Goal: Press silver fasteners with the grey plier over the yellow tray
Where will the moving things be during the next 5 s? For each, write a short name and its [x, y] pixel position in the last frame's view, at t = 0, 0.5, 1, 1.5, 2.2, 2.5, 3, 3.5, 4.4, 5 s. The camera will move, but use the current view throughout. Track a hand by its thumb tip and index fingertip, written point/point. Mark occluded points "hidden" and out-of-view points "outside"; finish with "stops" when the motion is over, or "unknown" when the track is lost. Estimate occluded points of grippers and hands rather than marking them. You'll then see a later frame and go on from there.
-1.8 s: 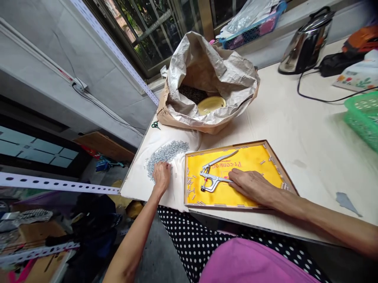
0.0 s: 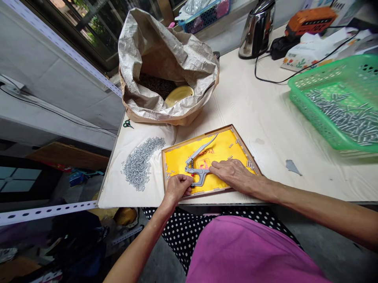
grey metal plier: [197, 171] [199, 172] [198, 172] [209, 166] [194, 172] [198, 169] [197, 175] [196, 175] [201, 171] [199, 170]
left hand: [196, 178]/[192, 182] [196, 182]/[192, 187] [196, 179]/[193, 176] [212, 170]/[209, 163] [222, 181]/[222, 178] [202, 175]/[201, 175] [167, 176]/[169, 172] [148, 166]/[149, 167] [149, 169]/[152, 170] [178, 172]/[178, 173]
right hand: [216, 172]/[213, 175] [213, 178]/[204, 152] [212, 174]/[210, 160] [215, 169]/[213, 161] [212, 150]/[212, 151] [212, 149]/[214, 152] [212, 152]/[214, 153] [210, 160]/[210, 159] [212, 170]/[215, 173] [214, 170]/[215, 174]

